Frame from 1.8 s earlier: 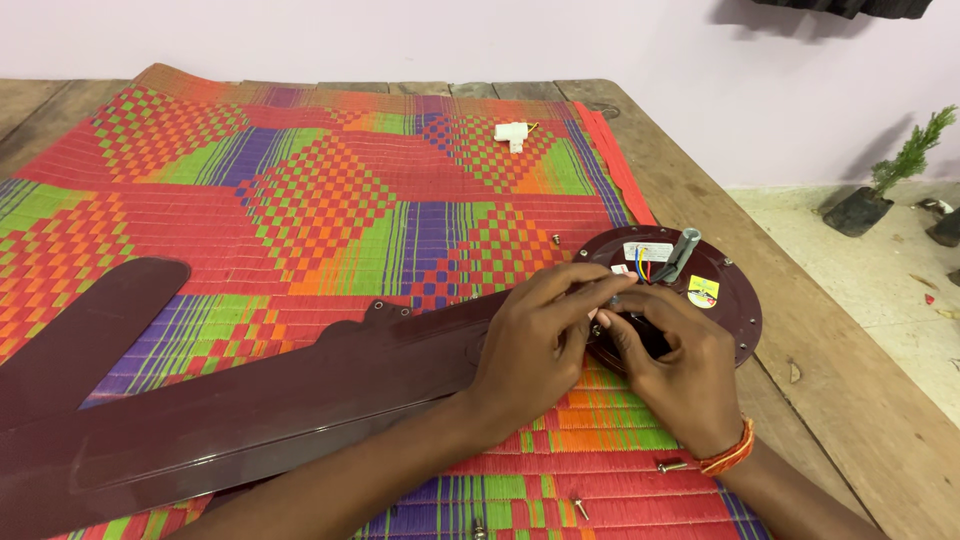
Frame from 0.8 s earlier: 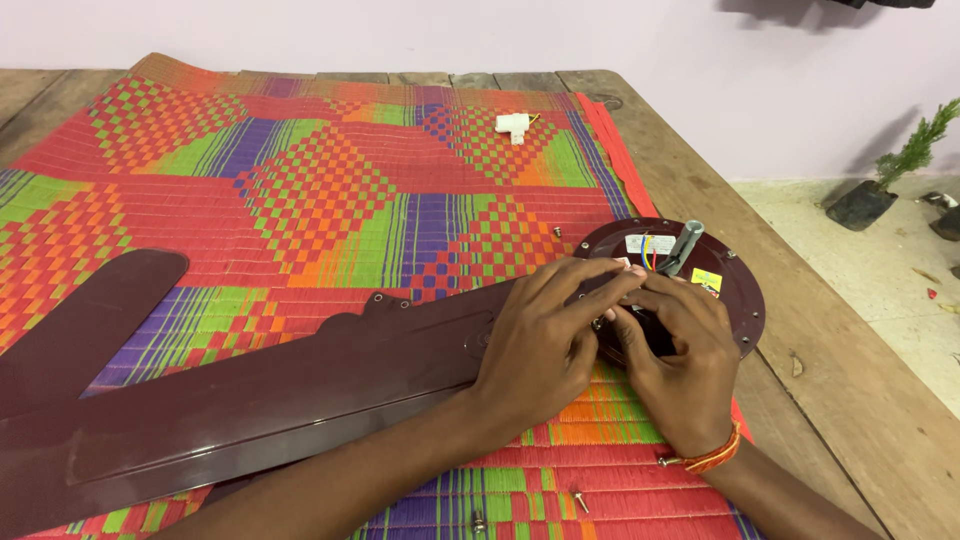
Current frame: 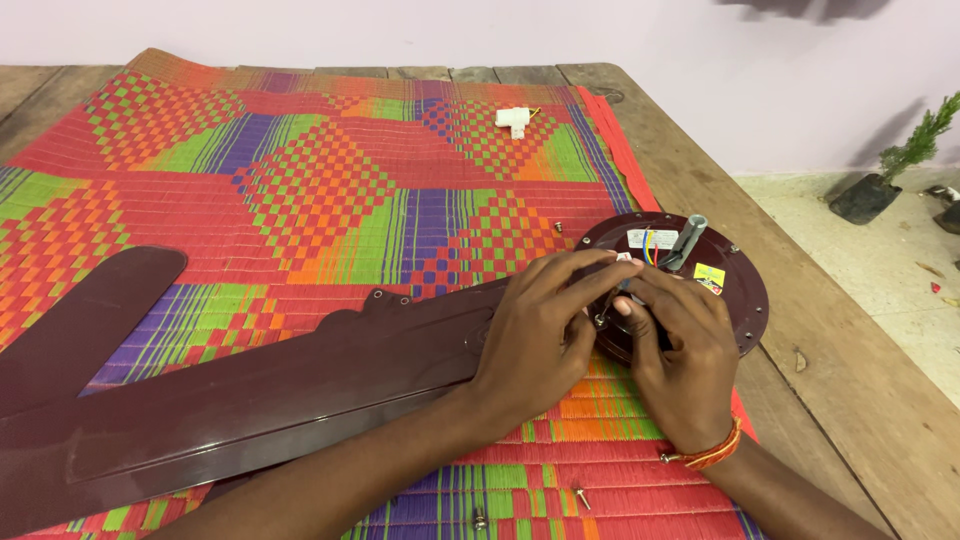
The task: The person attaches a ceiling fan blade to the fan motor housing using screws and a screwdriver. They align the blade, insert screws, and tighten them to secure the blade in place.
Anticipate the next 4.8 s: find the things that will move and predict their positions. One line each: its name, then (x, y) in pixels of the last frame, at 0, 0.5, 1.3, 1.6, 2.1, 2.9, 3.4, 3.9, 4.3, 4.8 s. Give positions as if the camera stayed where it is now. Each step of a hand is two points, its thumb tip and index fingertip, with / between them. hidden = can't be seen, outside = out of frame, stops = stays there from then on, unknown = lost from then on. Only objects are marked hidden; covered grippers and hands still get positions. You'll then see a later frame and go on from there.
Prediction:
left hand: (579, 320)/(632, 264) (581, 319)/(635, 266) (586, 318)/(629, 258) (579, 318)/(620, 255) (582, 315)/(616, 251) (583, 320)/(619, 254) (584, 321)/(625, 253) (585, 322)/(626, 251) (583, 319)/(622, 244) (586, 319)/(627, 265)

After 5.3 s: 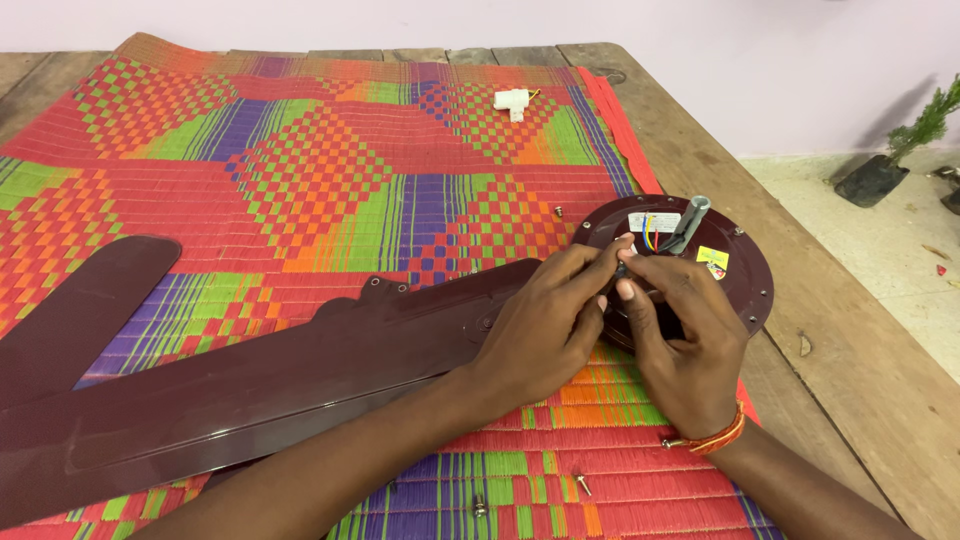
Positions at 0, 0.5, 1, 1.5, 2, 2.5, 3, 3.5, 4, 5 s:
left hand: (598, 302)/(629, 235) (572, 303)/(616, 251) (581, 308)/(624, 259) (584, 310)/(622, 264) (580, 313)/(627, 257) (582, 311)/(627, 243) (583, 315)/(628, 252) (585, 314)/(629, 244) (591, 317)/(629, 245) (583, 307)/(626, 259)
right hand: (624, 288)/(630, 257) (626, 285)/(635, 263) (631, 283)/(641, 265) (627, 287)/(643, 277) (627, 287)/(640, 281) (623, 289)/(633, 276) (627, 286)/(641, 273) (635, 283)/(645, 269) stops

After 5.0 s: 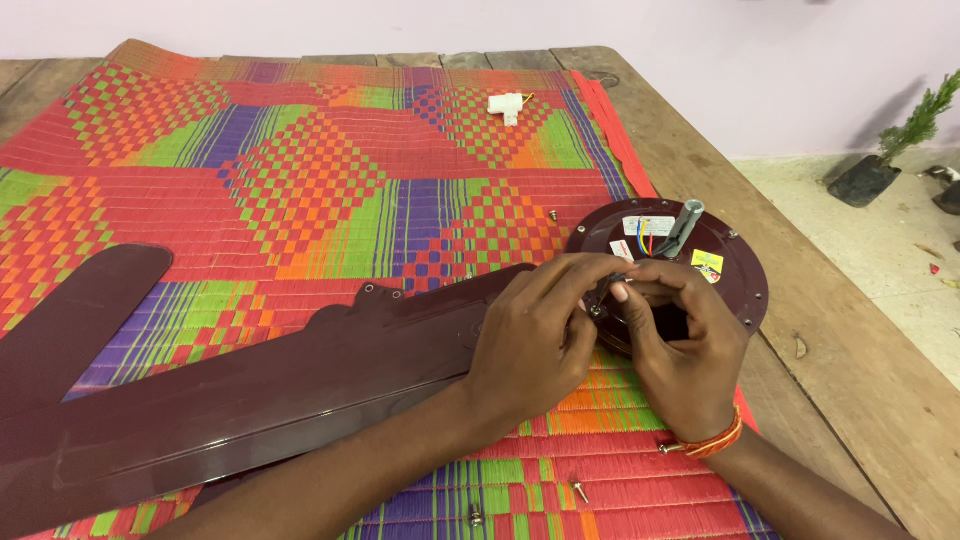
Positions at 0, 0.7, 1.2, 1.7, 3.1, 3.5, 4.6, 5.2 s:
right hand: (622, 291)/(637, 269) (620, 289)/(634, 265) (627, 286)/(634, 267) (622, 289)/(633, 269) (619, 294)/(637, 269) (625, 291)/(627, 266) (618, 287)/(627, 283) (616, 286)/(629, 289)

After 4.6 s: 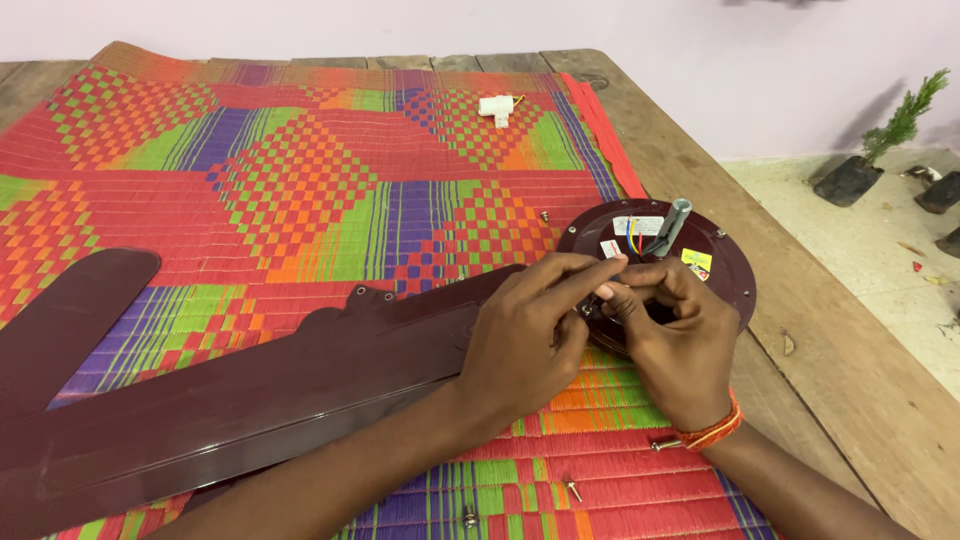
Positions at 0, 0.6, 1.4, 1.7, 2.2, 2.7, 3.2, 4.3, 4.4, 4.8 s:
small blue-handled screwdriver: (605, 288) (603, 288) (617, 280) (661, 293) (807, 330) (787, 336) (786, 338) (786, 352) (777, 361) (777, 349)
left hand: (570, 317)/(618, 257) (569, 306)/(622, 259) (579, 314)/(618, 253) (589, 328)/(637, 281) (645, 324)/(689, 291) (673, 315)/(721, 288) (665, 316)/(708, 288) (670, 263)/(675, 172) (664, 265)/(683, 175) (674, 282)/(701, 184)
right hand: (609, 286)/(617, 282) (607, 286)/(620, 288) (621, 287)/(635, 256) (666, 306)/(684, 285) (819, 346)/(824, 320) (802, 349)/(804, 328) (802, 348)/(805, 335) (784, 361)/(800, 362) (768, 374)/(774, 368) (778, 360)/(783, 356)

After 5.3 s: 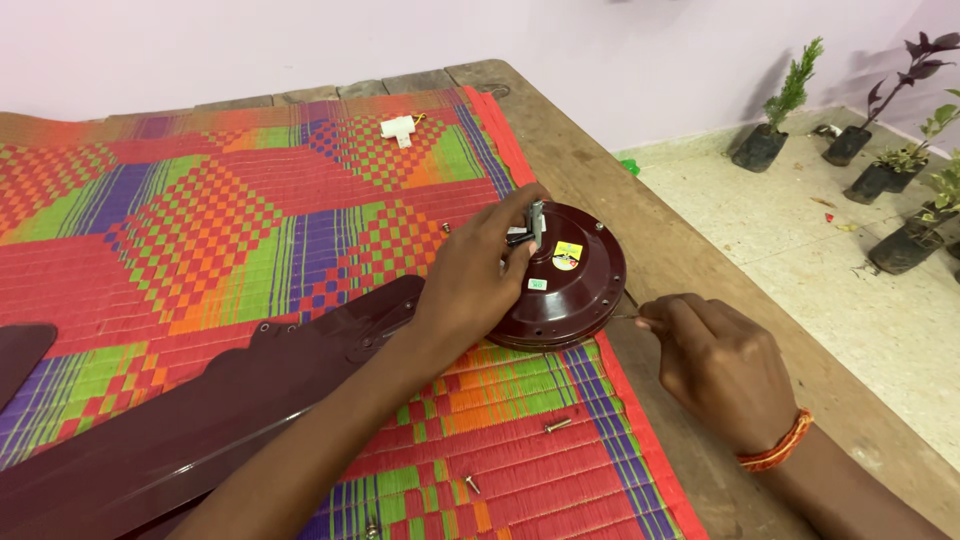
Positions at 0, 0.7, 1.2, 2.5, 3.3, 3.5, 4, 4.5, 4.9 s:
small blue-handled screwdriver: (639, 318) (622, 312) (634, 323) (543, 344) (463, 283) (465, 277) (484, 266) (476, 279) (473, 279)
left hand: (533, 248)/(536, 191) (526, 258)/(538, 193) (523, 260)/(535, 193) (463, 319)/(479, 275) (475, 293)/(467, 283) (472, 288)/(476, 271) (473, 292)/(479, 268) (469, 301)/(473, 286) (464, 302)/(467, 291)
right hand: (652, 323)/(653, 320) (661, 316)/(648, 302) (650, 332)/(653, 325) (555, 356)/(564, 343) (500, 285)/(471, 269) (487, 274)/(468, 255) (498, 271)/(493, 245) (488, 283)/(476, 260) (485, 284)/(473, 262)

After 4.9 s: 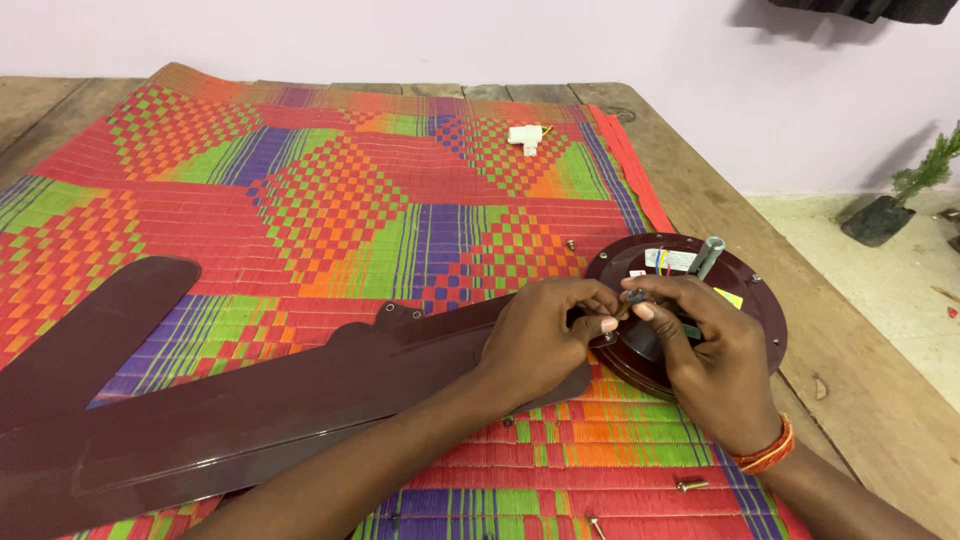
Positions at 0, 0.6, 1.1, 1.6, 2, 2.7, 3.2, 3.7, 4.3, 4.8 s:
left hand: (612, 323)/(614, 311) (619, 323)/(616, 311) (624, 322)/(616, 315) (628, 327)/(616, 315) (624, 311)/(622, 300) (622, 313)/(619, 308) (622, 315)/(620, 311) (612, 314)/(624, 306) (631, 317)/(627, 305) (622, 315)/(616, 313)
right hand: (644, 310)/(635, 285) (639, 311)/(635, 287) (638, 310)/(632, 289) (632, 313)/(643, 310) (635, 313)/(632, 298) (641, 313)/(631, 298) (641, 313)/(633, 297) (631, 310)/(638, 299) (634, 302)/(650, 317) (621, 307)/(646, 313)

